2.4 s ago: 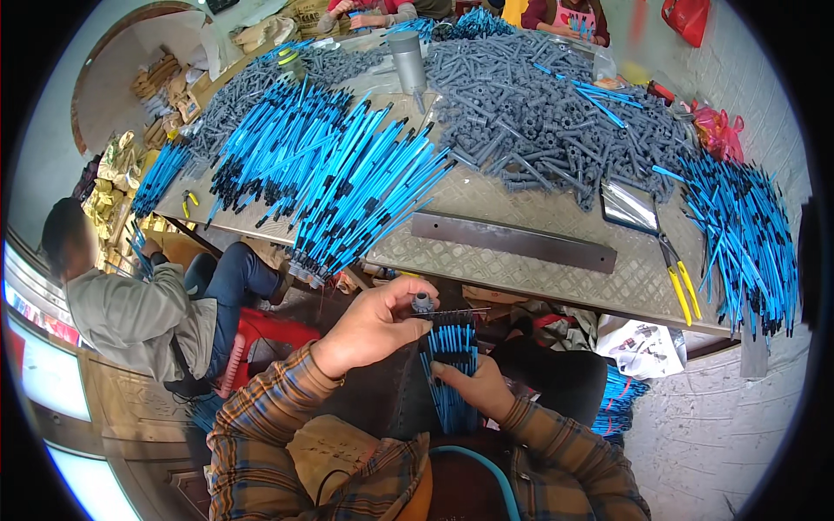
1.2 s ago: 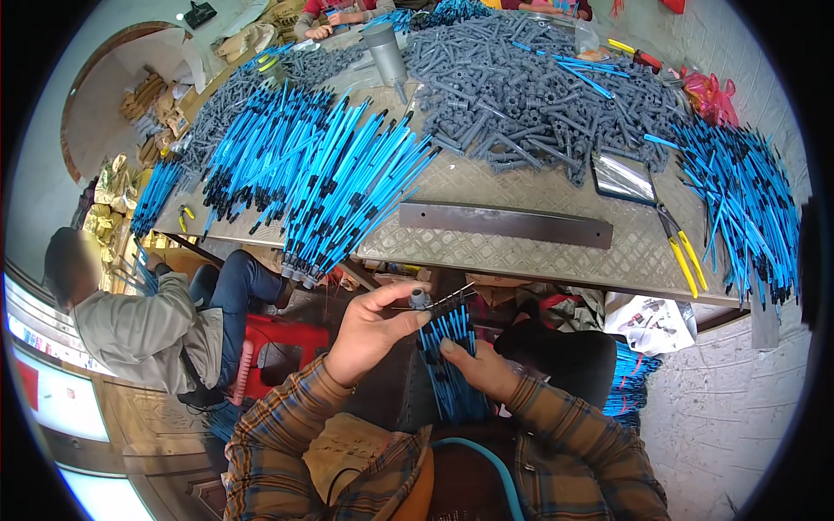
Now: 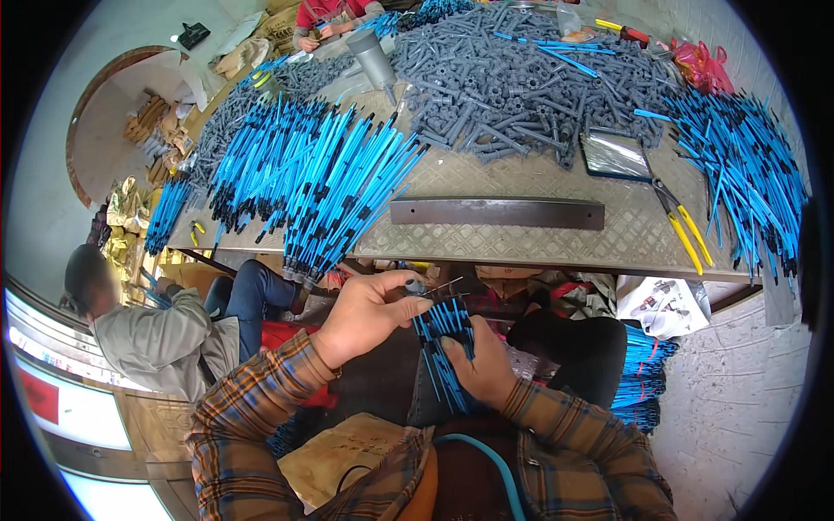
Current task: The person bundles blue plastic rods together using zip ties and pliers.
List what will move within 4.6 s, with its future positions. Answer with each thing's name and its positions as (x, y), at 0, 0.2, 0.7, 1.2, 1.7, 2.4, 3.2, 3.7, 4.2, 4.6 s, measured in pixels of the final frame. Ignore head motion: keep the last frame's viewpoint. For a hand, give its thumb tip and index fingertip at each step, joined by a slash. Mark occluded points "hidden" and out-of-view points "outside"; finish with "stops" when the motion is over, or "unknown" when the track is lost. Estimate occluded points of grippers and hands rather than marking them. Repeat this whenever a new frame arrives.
bundle of blue rods with grey hub: (444, 344) (445, 346) (446, 353) (452, 363) (453, 356) (470, 361) (464, 370) (445, 352) (438, 357) (451, 353)
left hand: (426, 307)/(430, 287) (420, 314)/(431, 289) (422, 338)/(437, 312) (427, 333)/(440, 312) (446, 315)/(455, 300) (463, 312)/(462, 296) (480, 320)/(469, 305) (436, 298)/(451, 297) (448, 314)/(439, 309) (469, 314)/(456, 309)
right hand: (451, 340)/(459, 321) (450, 338)/(449, 322) (451, 350)/(444, 337) (460, 355)/(445, 344) (458, 362)/(450, 345) (481, 338)/(481, 337) (480, 350)/(482, 335) (461, 331)/(464, 322) (455, 347)/(463, 342) (491, 334)/(492, 324)

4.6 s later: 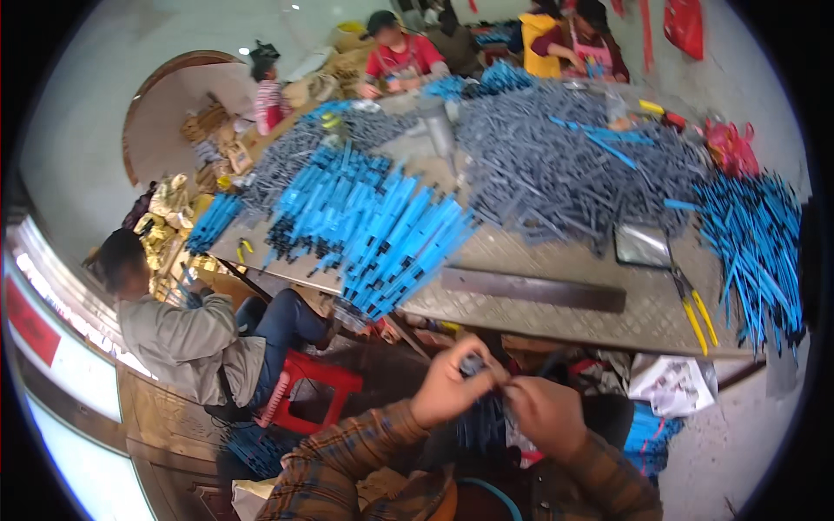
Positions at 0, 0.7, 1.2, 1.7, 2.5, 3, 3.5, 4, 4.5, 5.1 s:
bundle of blue rods with grey hub: (478, 406) (480, 413) (476, 409) (474, 412) (487, 420) (476, 414) (465, 423) (472, 414) (475, 426) (472, 433)
yellow-handled pliers: (693, 307) (693, 307) (693, 307) (693, 307) (693, 307) (693, 307) (693, 307) (678, 306) (548, 386) (548, 436)
left hand: (499, 376)/(489, 370) (506, 404)/(499, 390) (508, 391)/(499, 379) (515, 387)/(504, 375) (521, 394)/(513, 385) (508, 385)/(497, 378) (488, 394)/(475, 385) (504, 388)/(492, 381) (508, 409)/(497, 395) (512, 430)/(507, 406)
right hand: (515, 395)/(517, 386) (507, 373)/(509, 376) (501, 392)/(507, 381) (510, 392)/(505, 370) (530, 388)/(532, 384) (503, 479)/(477, 472) (618, 369)/(617, 355) (671, 339)/(671, 342) (586, 391)/(578, 376) (555, 454)/(548, 455)

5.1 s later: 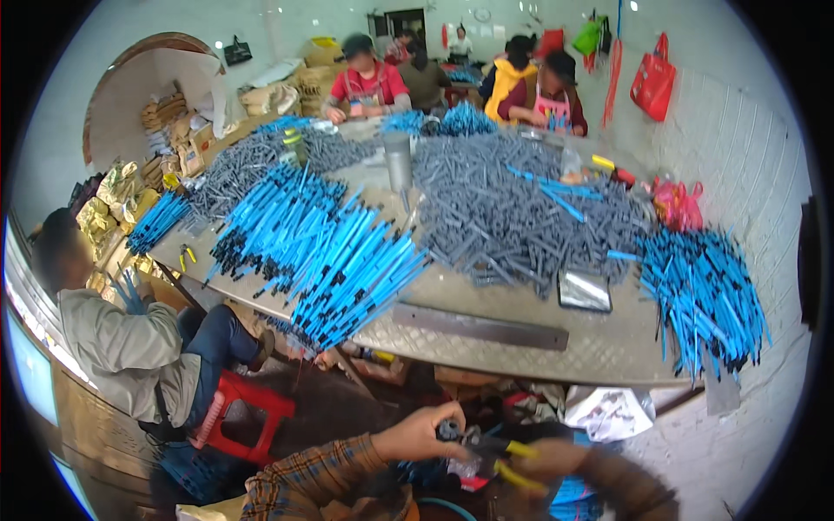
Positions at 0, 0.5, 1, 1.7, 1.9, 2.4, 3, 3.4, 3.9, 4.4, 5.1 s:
bundle of blue rods with grey hub: (427, 458) (428, 462) (435, 450) (439, 447) (440, 446) (434, 459) (442, 462) (441, 460) (443, 459) (436, 456) (432, 455)
yellow-handled pliers: (500, 458) (503, 467) (485, 466) (498, 437) (490, 461) (507, 452) (507, 464) (509, 458) (512, 446) (501, 438) (494, 448)
left hand: (467, 455)/(460, 432) (467, 454)/(470, 432) (461, 455)/(470, 427) (464, 451)/(476, 424) (470, 446)/(480, 421) (470, 451)/(483, 424) (473, 467)/(489, 438) (474, 462)/(488, 439) (474, 452)/(481, 436) (452, 447)/(465, 414) (445, 448)/(458, 414)
right hand: (509, 474)/(500, 477) (516, 478)/(497, 468) (505, 483)/(472, 490) (510, 482)/(491, 478) (495, 481)/(479, 492) (511, 475)/(503, 448) (521, 473)/(512, 482) (521, 468)/(509, 479) (514, 465)/(516, 463) (503, 460)/(510, 450) (496, 473)/(485, 459)

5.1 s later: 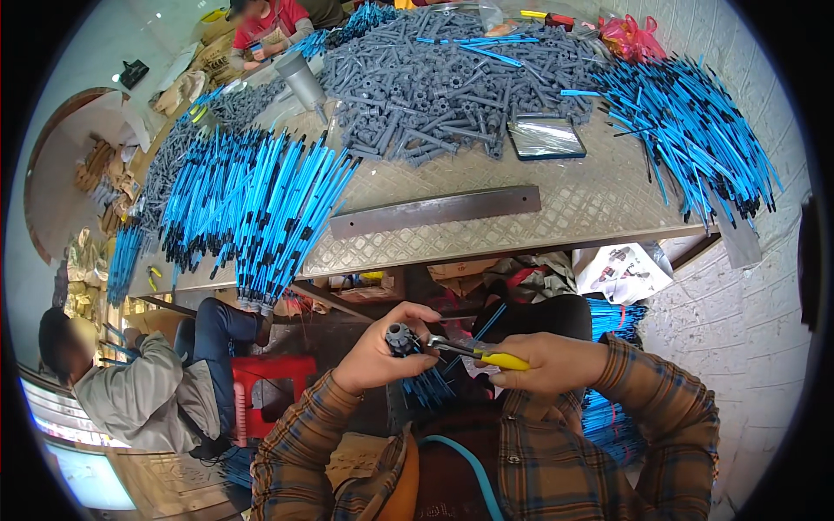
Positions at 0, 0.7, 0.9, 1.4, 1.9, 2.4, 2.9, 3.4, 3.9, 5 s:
bundle of blue rods with grey hub: (420, 378) (414, 377) (412, 375) (413, 378) (411, 380) (407, 380) (407, 376) (417, 387) (418, 378) (452, 323)
yellow-handled pliers: (481, 354) (472, 356) (470, 356) (477, 359) (475, 362) (465, 369) (466, 363) (503, 375) (508, 356) hidden
left hand: (432, 365)/(434, 321) (429, 370)/(432, 344) (428, 367)/(430, 345) (436, 371)/(439, 345) (428, 377)/(440, 350) (431, 364)/(429, 349) (429, 355)/(428, 341) (451, 377)/(461, 351) (457, 355)/(462, 331) (468, 336)/(472, 319)
right hand: (496, 382)/(483, 366) (491, 381)/(476, 372) (488, 383)/(471, 370) (494, 384)/(482, 373) (493, 384)/(481, 377) (465, 389)/(462, 380) (462, 383)/(459, 369) (517, 399)/(490, 386) (518, 368)/(506, 346) (515, 359)/(512, 342)

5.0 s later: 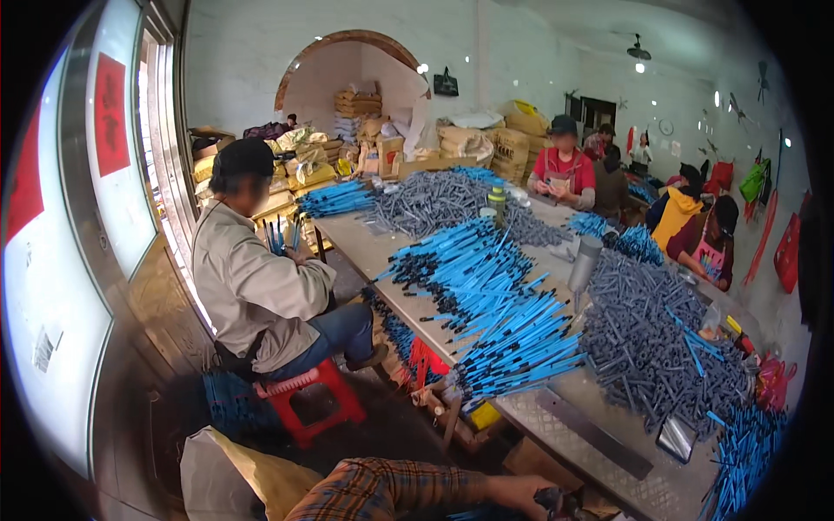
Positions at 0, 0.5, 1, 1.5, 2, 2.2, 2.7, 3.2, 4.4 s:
bundle of blue rods with grey hub: (547, 503) (527, 512) (495, 519) (502, 516) (500, 519) (501, 518) (505, 515) (512, 513) (499, 506)
yellow-handled pliers: hidden hidden outside outside outside outside outside (573, 519) (554, 517)
left hand: (551, 516)/(557, 509) outside/(550, 514) outside/(551, 510) outside/(546, 511) outside/(540, 519) outside/(539, 519) outside/(538, 512) (537, 515)/(548, 501) (534, 502)/(539, 494)

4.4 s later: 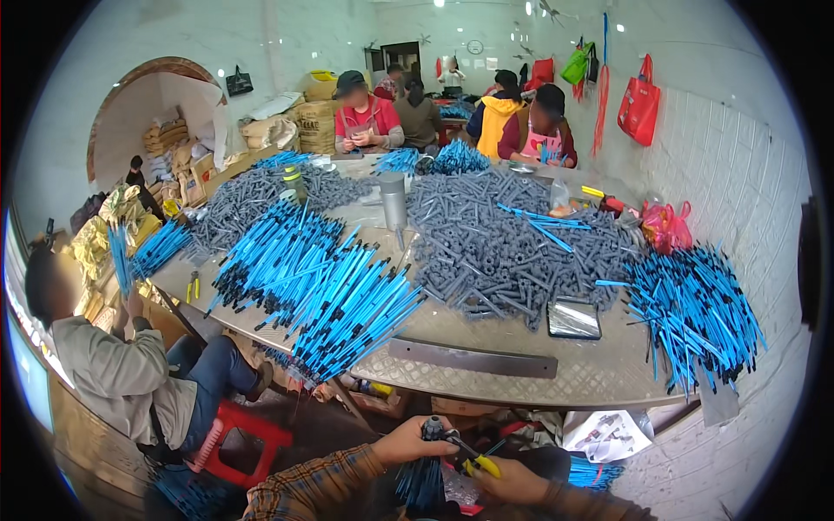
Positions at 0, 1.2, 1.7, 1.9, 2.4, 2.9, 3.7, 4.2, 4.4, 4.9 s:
bundle of blue rods with grey hub: (422, 469) (418, 476) (390, 452) (380, 439) (445, 440) (438, 463) (426, 503) (409, 497) (402, 495) (384, 488)
yellow-handled pliers: (476, 460) (624, 366) stops
left hand: (453, 451)/(453, 440) (449, 459)/(459, 445) (403, 421)/(409, 404) (359, 390)/(370, 372) (344, 375)/(356, 373) (370, 406)/(395, 412) (412, 496)/(415, 500) (399, 466)/(402, 467) (402, 469)/(403, 469) (374, 471)/(381, 471)
right hand: (473, 476)/(474, 476) (633, 389)/(639, 381) (579, 434)/(582, 419) (530, 456)/(528, 439) (495, 478)/(486, 422) (429, 470)/(424, 438) (441, 513)/(423, 502) (423, 490)/(416, 486) (425, 490)/(416, 487) (408, 492)/(387, 470)

